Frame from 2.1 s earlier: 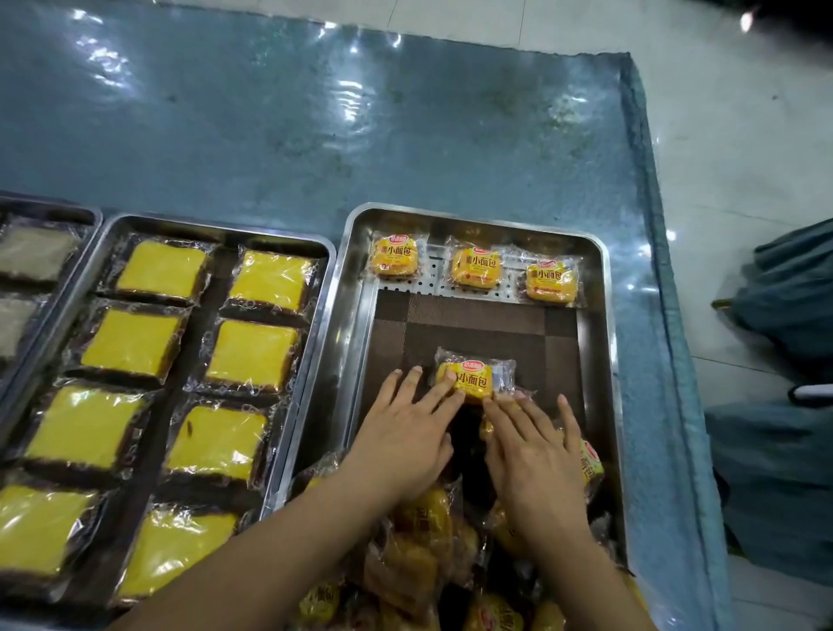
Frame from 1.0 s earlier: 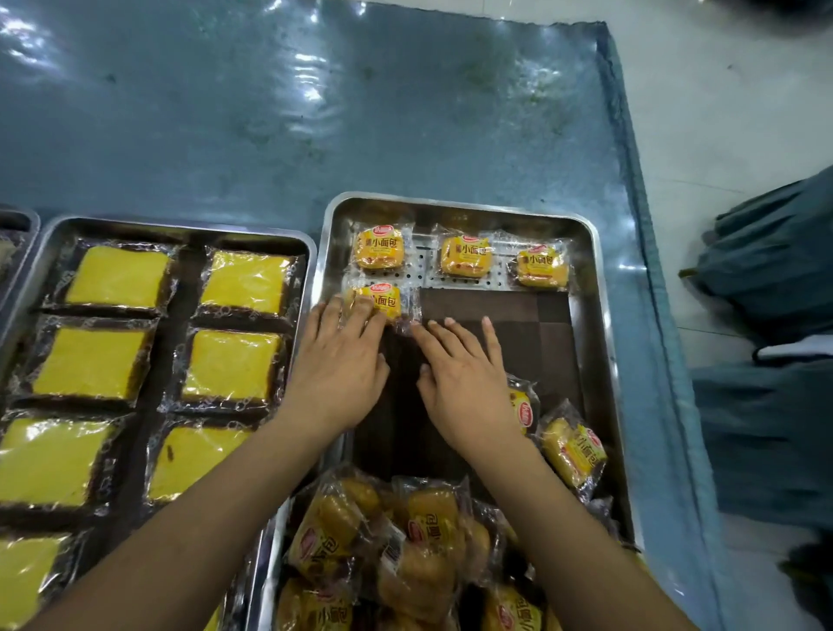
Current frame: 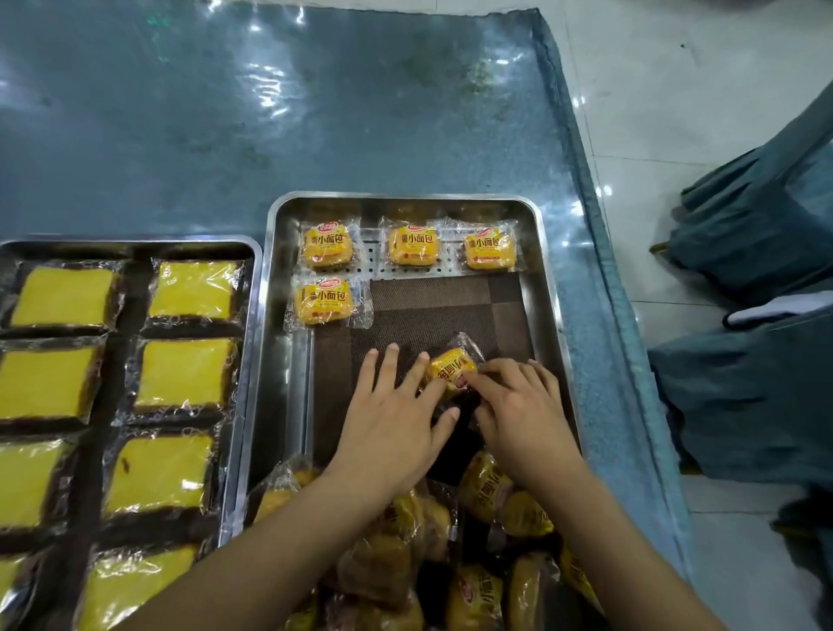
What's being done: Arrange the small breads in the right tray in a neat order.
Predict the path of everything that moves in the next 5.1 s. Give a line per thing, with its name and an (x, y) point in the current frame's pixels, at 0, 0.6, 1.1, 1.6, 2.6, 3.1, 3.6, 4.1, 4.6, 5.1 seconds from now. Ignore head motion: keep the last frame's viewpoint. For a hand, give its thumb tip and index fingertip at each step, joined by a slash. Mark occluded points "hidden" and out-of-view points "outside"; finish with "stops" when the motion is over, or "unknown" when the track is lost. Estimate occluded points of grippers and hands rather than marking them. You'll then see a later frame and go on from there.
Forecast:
small wrapped yellow bread: (453, 368) (433, 359) (432, 315) (414, 296) stops
small wrapped yellow bread: hidden hidden hidden hidden (503, 388) (500, 355) (495, 300) stops
left hand: (458, 405)/(444, 373) (448, 419)/(450, 394) (426, 371)/(420, 330) (418, 348)/(406, 306) (495, 446)/(498, 398) (504, 405)/(493, 353) (490, 346)/(485, 298) (475, 354)/(475, 301) (326, 453)/(341, 395) outside/(274, 586)
right hand: (482, 406)/(468, 374) (476, 375)/(460, 343) (451, 361)/(455, 318) (450, 344)/(446, 291) (525, 440)/(528, 401) (517, 404)/(523, 359) (509, 348)/(519, 299) (503, 344)/(512, 296) (425, 414)/(418, 365) (334, 546)/(314, 517)

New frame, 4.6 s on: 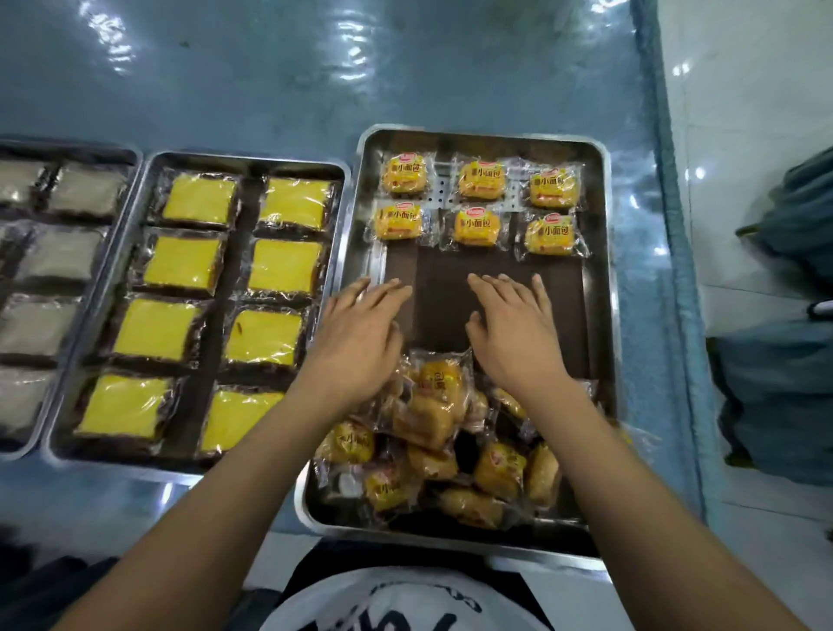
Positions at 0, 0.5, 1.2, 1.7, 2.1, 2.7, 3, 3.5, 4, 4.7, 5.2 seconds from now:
small wrapped yellow bread: hidden (351, 379) (365, 334) (398, 310) (412, 279) (397, 259) stops
small wrapped yellow bread: hidden hidden hidden hidden hidden (383, 334) (375, 334) (386, 330) (419, 333) (442, 327) (495, 309)
left hand: (394, 321)/(410, 282) (337, 460)/(346, 416) (344, 391)/(342, 354) (385, 358)/(385, 313) (400, 316)/(394, 278) (365, 308)/(373, 274) (347, 374)/(355, 354) (362, 361)/(370, 337) (408, 340)/(418, 324) (442, 361)/(443, 337) (472, 333)/(487, 292)
right hand: (476, 311)/(475, 272) (396, 384)/(381, 366) (391, 380)/(388, 352) (411, 350)/(420, 329) (408, 315)/(425, 287) (426, 302)/(418, 271) (408, 349)/(400, 342) (411, 327)/(400, 313) (431, 355)/(434, 359) (469, 348)/(457, 325) (495, 348)/(496, 307)

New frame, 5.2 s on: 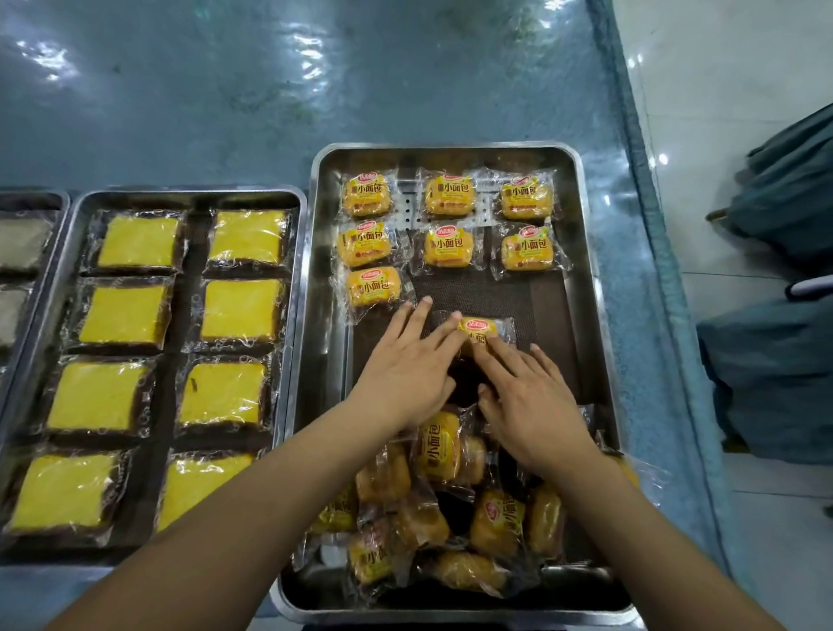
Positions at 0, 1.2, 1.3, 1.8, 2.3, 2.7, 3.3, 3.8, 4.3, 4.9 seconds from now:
small wrapped yellow bread: (478, 334) (447, 288) stops
small wrapped yellow bread: (439, 445) (439, 445) (439, 445) (441, 432) (469, 386) (529, 368) (540, 300) (542, 286) stops
small wrapped yellow bread: (384, 474) (384, 474) (384, 474) (364, 439) (366, 377) stops
left hand: (455, 367)/(467, 320) (400, 361)/(413, 314) (404, 391)/(421, 348) (441, 508)/(432, 461) (471, 448)/(460, 389) (533, 423)/(522, 367) (531, 349)/(524, 299) (518, 341)/(521, 287) (453, 394)/(448, 335) (377, 440)/(365, 383)
right hand: (481, 381)/(478, 335) (470, 347)/(457, 293) (476, 359)/(459, 307) (483, 443)/(463, 415) (502, 411)/(495, 381) (555, 396)/(556, 375) (539, 344)/(548, 308) (537, 336)/(548, 301) (482, 351)/(481, 312) (405, 378)/(390, 354)

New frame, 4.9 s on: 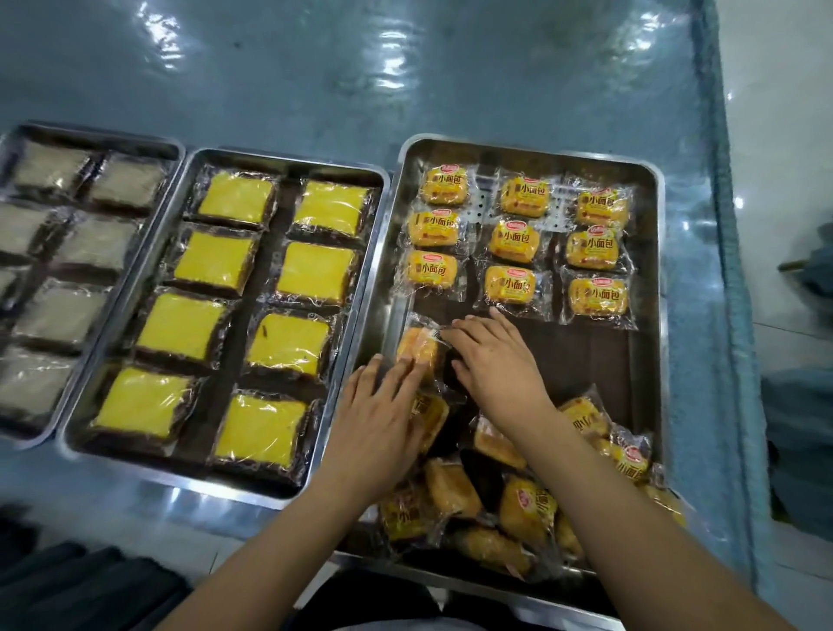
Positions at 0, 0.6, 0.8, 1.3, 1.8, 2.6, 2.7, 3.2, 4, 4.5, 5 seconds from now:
small wrapped yellow bread: (419, 350) (424, 351) (428, 344) (420, 332) stops
small wrapped yellow bread: (500, 442) (500, 442) (500, 442) (501, 438) (503, 433) (502, 418) (492, 404) (457, 416) (512, 373) (512, 347) (509, 348)
small wrapped yellow bread: (428, 419) (428, 419) (428, 419) (428, 419) (419, 404) (421, 413) stops
left hand: (425, 409)/(421, 355) (399, 384)/(394, 324) (414, 389)/(417, 343) (405, 379)/(408, 337) (438, 440)/(461, 401) (487, 473)/(500, 418) (476, 470)/(487, 425) (410, 448)/(423, 418) (492, 428)/(495, 374) (497, 394)/(503, 350) (556, 429)/(580, 393)
right hand: (456, 360)/(446, 335) (452, 338)/(454, 318) (459, 358)/(452, 334) (441, 374)/(431, 333) (533, 427)/(524, 400) (520, 464)/(519, 425) (502, 460)/(495, 416) (489, 461)/(478, 429) (505, 422)/(521, 390) (552, 394)/(561, 366) (607, 433)/(613, 442)

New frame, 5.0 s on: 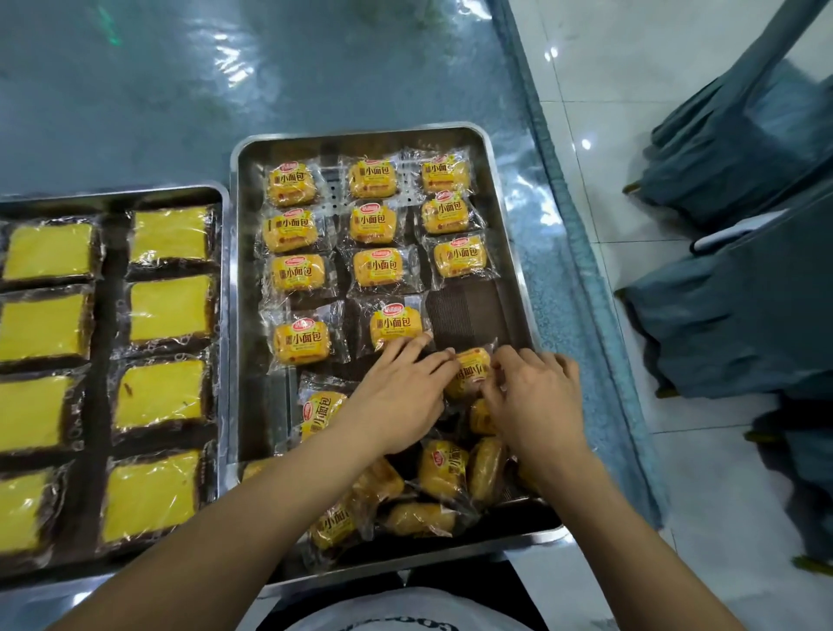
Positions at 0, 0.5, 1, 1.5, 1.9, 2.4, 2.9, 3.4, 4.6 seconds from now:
small wrapped yellow bread: (470, 371) (470, 347) (463, 333) (471, 324) (471, 307) stops
small wrapped yellow bread: (323, 415) (323, 415) (323, 415) (323, 415) (323, 415) (323, 415) (328, 417) (310, 398) (304, 403)
small wrapped yellow bread: (514, 394) (514, 394) (514, 394) (514, 394) (514, 394) (514, 394) (514, 394) (514, 394) (489, 380)
left hand: (446, 387)/(461, 348) (450, 386)/(456, 337) (466, 397)/(475, 356) (457, 374)/(472, 325) (465, 365)/(468, 312) (388, 433)/(383, 382) (334, 473)/(320, 437) (306, 444)/(293, 392) (474, 432)/(476, 390)
right hand: (490, 375)/(499, 382) (473, 376)/(482, 377) (490, 357)/(485, 322) (484, 371)/(496, 343) (486, 358)/(492, 312) (426, 379)/(416, 342) (358, 448)/(339, 412) (326, 447)/(321, 403) (511, 430)/(500, 399)

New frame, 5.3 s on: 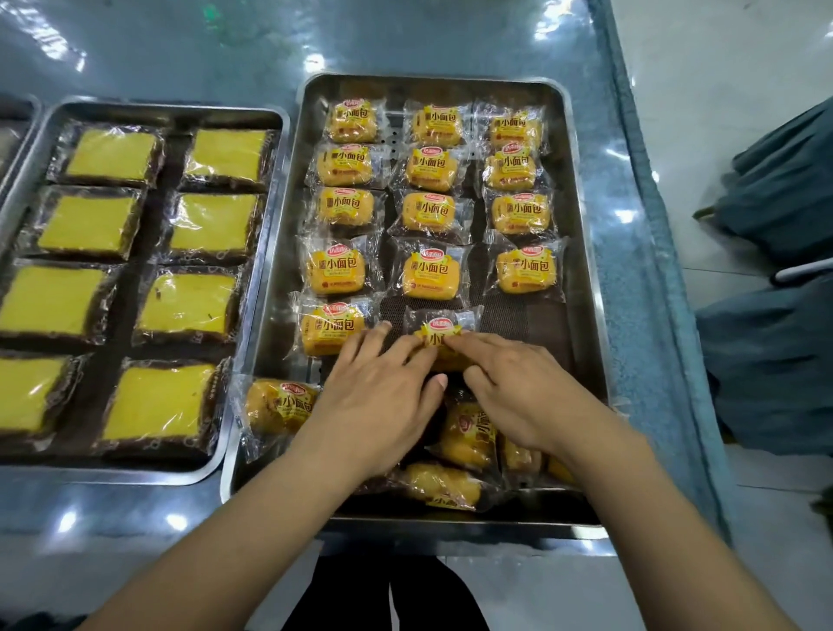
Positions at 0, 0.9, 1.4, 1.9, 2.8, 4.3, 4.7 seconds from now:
small wrapped yellow bread: (441, 338) (418, 333) stops
small wrapped yellow bread: (467, 433) (467, 433) (482, 420) (524, 365) (524, 330) stops
small wrapped yellow bread: (281, 405) (281, 405) (281, 405) (281, 405) (281, 405) (291, 388) (318, 389)
left hand: (446, 375)/(435, 346) (481, 506)/(482, 452) (523, 498)/(491, 442) (538, 425)/(526, 362) (505, 405)/(524, 343) (271, 461)/(277, 412) (295, 444)/(294, 388)
right hand: (465, 360)/(444, 327) (511, 399)/(483, 395) (509, 403)/(493, 401) (548, 376)/(538, 363) (573, 398)/(557, 369) (321, 420)/(307, 385) (347, 429)/(332, 388)

